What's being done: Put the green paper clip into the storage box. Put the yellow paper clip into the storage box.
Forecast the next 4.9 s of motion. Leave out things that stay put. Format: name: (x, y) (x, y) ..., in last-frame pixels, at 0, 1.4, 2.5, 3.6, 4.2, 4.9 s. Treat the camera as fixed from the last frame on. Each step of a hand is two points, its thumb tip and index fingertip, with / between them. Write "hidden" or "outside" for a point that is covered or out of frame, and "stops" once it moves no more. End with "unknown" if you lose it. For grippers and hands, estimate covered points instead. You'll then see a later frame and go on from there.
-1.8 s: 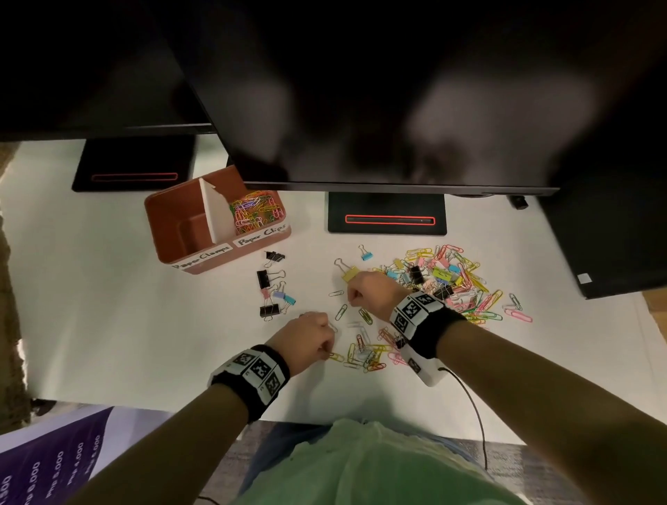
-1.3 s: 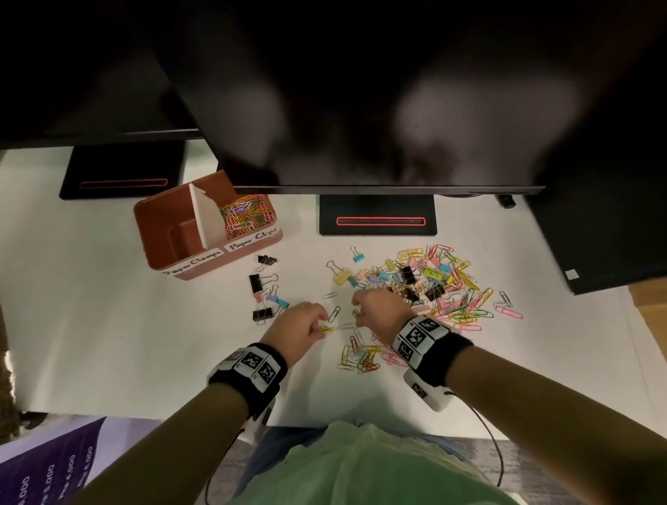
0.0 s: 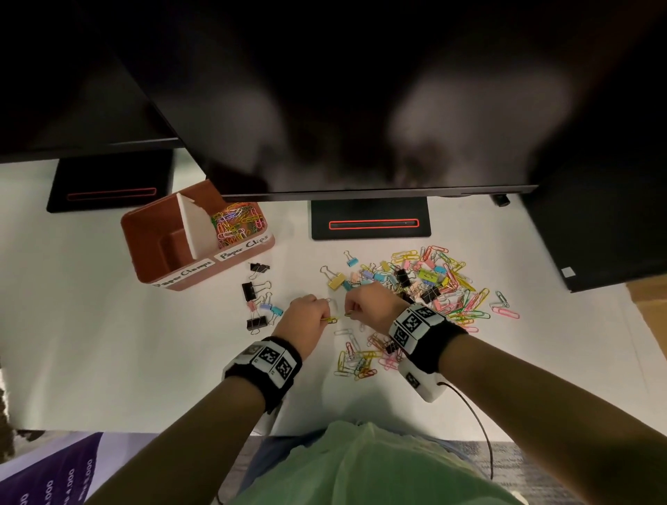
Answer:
green paper clip: (347, 313) (239, 212) hidden hidden hidden hidden
yellow paper clip: (331, 321) (216, 214) hidden hidden hidden hidden
yellow paper clip: hidden hidden (368, 355) (362, 345) (353, 332) (347, 315)
left hand: (326, 315)/(327, 315) (223, 228)/(217, 222) (330, 320)/(332, 314) (350, 362)/(343, 364) (329, 332)/(332, 314) (317, 324)/(320, 325)
right hand: (353, 308)/(347, 307) (248, 211)/(240, 210) (380, 368)/(366, 329) (373, 335)/(373, 335) (363, 340)/(355, 327) (351, 315)/(346, 310)

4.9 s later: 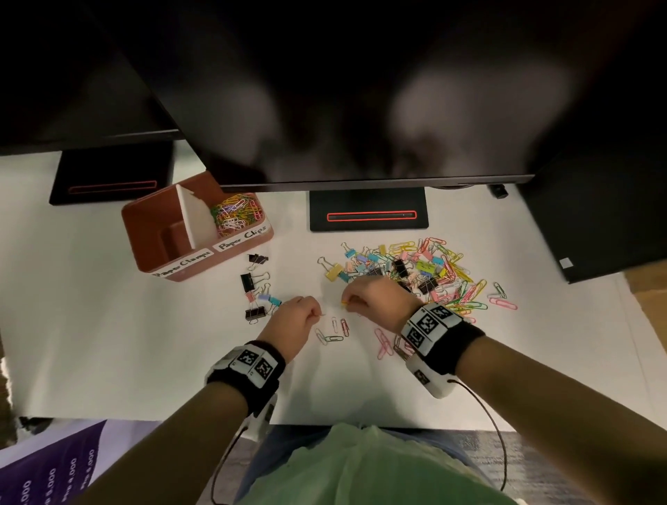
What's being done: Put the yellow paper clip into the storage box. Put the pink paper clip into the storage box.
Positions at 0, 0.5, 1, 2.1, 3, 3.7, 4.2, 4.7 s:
yellow paper clip: (344, 305) (234, 203) hidden hidden hidden hidden hidden hidden
pink paper clip: hidden hidden hidden (383, 350) (383, 351) (362, 335) stops
small bunch of paper clips: hidden hidden hidden hidden hidden (346, 329) (338, 324) (326, 317)
left hand: (314, 315)/(317, 315) (219, 215)/(217, 210) (273, 258)/(276, 246) (328, 310)/(329, 310) (325, 333)/(322, 331) (344, 327)/(344, 322) (336, 319)/(333, 319) (326, 318)/(323, 317)
right hand: (347, 304)/(343, 300) (236, 212)/(235, 203) (308, 239)/(299, 237) (362, 302)/(356, 303) (386, 347)/(378, 339) (376, 331)/(375, 330) (375, 310)/(363, 309) (375, 306)/(363, 306)

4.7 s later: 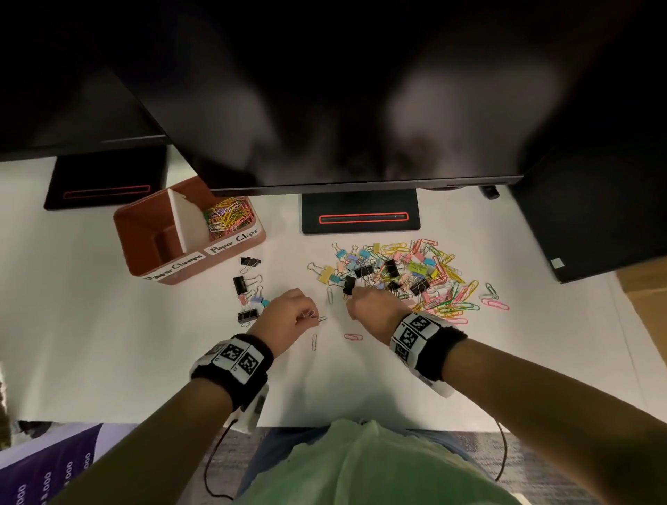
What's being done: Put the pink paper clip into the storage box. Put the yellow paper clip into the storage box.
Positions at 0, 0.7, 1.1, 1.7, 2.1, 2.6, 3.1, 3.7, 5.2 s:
pink paper clip: (353, 336) (344, 335) (338, 321) (329, 301) (328, 309) (240, 233) (238, 218) hidden hidden
small bunch of paper clips: (318, 319) (314, 335) (312, 332) (313, 327) (309, 325) (190, 220) hidden hidden hidden
left hand: (318, 320)/(315, 318) (313, 328)/(311, 325) (308, 329)/(308, 322) (311, 325)/(311, 325) (294, 323)/(301, 327) (207, 218)/(207, 219) (228, 225)/(235, 204) (368, 272)/(370, 255) (377, 290)/(378, 271)
right hand: (367, 308)/(355, 307) (351, 328)/(348, 328) (352, 323)/(351, 326) (339, 291)/(333, 293) (335, 303)/(333, 303) (250, 232)/(249, 234) (242, 220)/(240, 212) (405, 250)/(400, 242) (382, 270)/(381, 259)

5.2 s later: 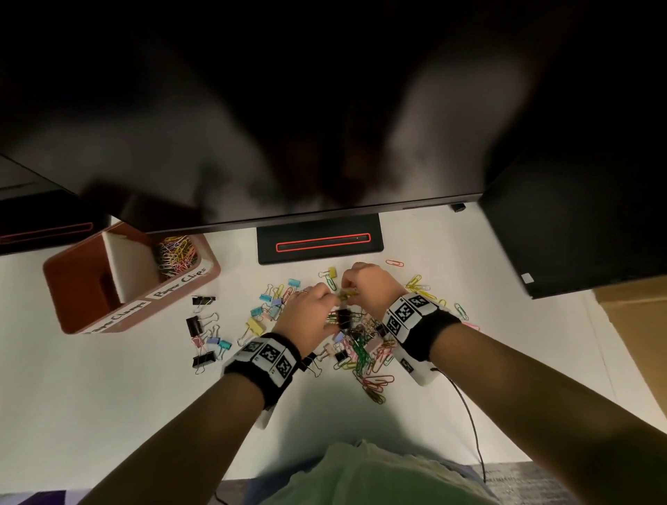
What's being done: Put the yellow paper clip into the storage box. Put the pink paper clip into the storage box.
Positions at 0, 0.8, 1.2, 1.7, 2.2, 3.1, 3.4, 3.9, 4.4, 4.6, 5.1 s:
yellow and pink paper clips: hidden (310, 311) (202, 277) hidden hidden hidden hidden hidden hidden hidden hidden
yellow paper clip: (347, 295) (344, 302) (270, 280) (140, 246) hidden hidden hidden hidden hidden hidden hidden
pink paper clip: hidden hidden hidden hidden hidden (279, 289) (282, 290) (261, 297) (275, 304) (278, 303) (268, 304)
left hand: (340, 322)/(340, 300) (302, 309)/(304, 308) (198, 284)/(198, 278) (135, 268)/(139, 249) (283, 298)/(277, 279) (282, 290)/(280, 282) (281, 290)/(282, 290) (262, 305)/(265, 296) (273, 307)/(276, 304) (274, 306)/(281, 302) (264, 304)/(269, 301)
right hand: (344, 299)/(344, 285) (353, 298)/(347, 299) (278, 279)/(272, 280) (157, 270)/(149, 244) (393, 270)/(387, 256) (321, 286)/(322, 282) (325, 285)/(321, 278) (301, 294)/(295, 290) (308, 296)/(307, 294) (318, 297)/(313, 296) (299, 306)/(289, 306)

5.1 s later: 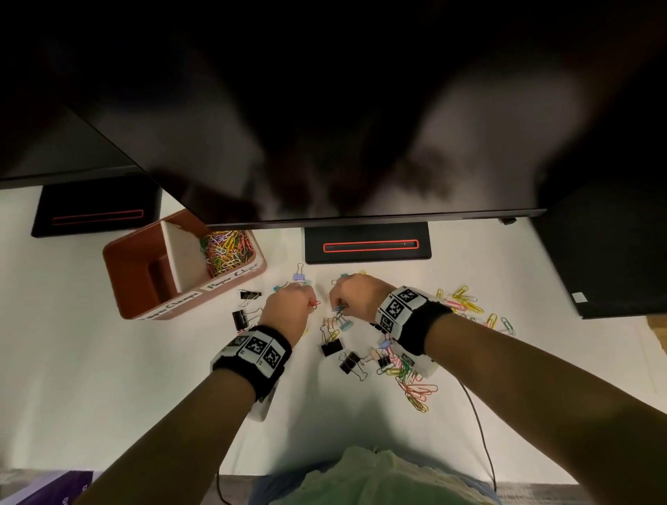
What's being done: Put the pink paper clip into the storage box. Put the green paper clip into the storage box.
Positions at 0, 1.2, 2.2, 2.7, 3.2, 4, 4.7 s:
pink paper clip: (314, 303) (193, 237) hidden hidden hidden hidden hidden
black binder clip: (331, 347) hidden (326, 341) (320, 326) (308, 310) stops
left hand: (310, 303)/(314, 300) (195, 243)/(194, 239) (327, 351)/(332, 334) (323, 350)/(321, 337) (316, 338)/(324, 341) (403, 394)/(401, 359) (397, 365)/(393, 359)
right hand: (346, 308)/(335, 307) (235, 252)/(233, 247) (421, 392)/(418, 367) (415, 387)/(403, 369) (433, 364)/(423, 356) (428, 368)/(408, 321) (414, 351)/(409, 342)

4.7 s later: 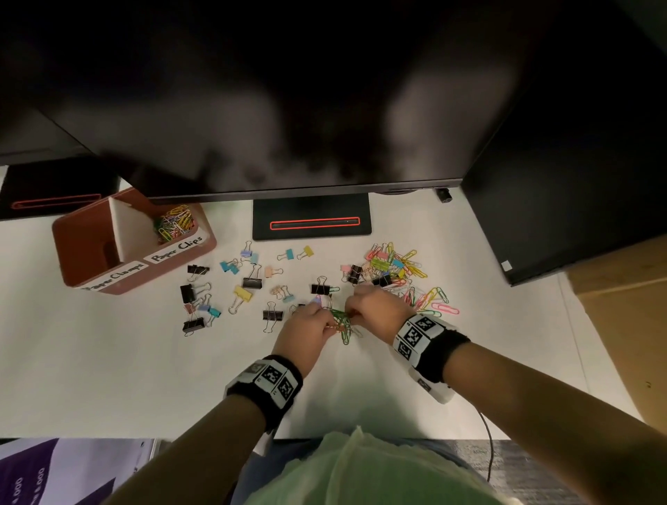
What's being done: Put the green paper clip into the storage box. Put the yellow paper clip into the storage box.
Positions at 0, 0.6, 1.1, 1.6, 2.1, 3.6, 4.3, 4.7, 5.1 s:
green paper clip: (341, 315) (349, 309) (322, 299) (135, 218) hidden hidden hidden hidden hidden
yellow paper clip: (332, 326) (318, 323) (280, 300) hidden hidden hidden hidden hidden hidden
left hand: (334, 331)/(331, 327) (312, 322)/(315, 323) (277, 303)/(281, 301) (141, 228)/(139, 218) (183, 258)/(189, 244) (331, 303)/(333, 293) (319, 283)/(324, 263) (336, 305)/(341, 293) (338, 298)/(335, 298)
right hand: (350, 318)/(348, 311) (351, 309)/(351, 307) (329, 293)/(325, 290) (143, 220)/(148, 207) (242, 250)/(239, 241) (406, 271)/(407, 262) (421, 271)/(415, 259) (405, 274)/(401, 258) (409, 271)/(404, 261)

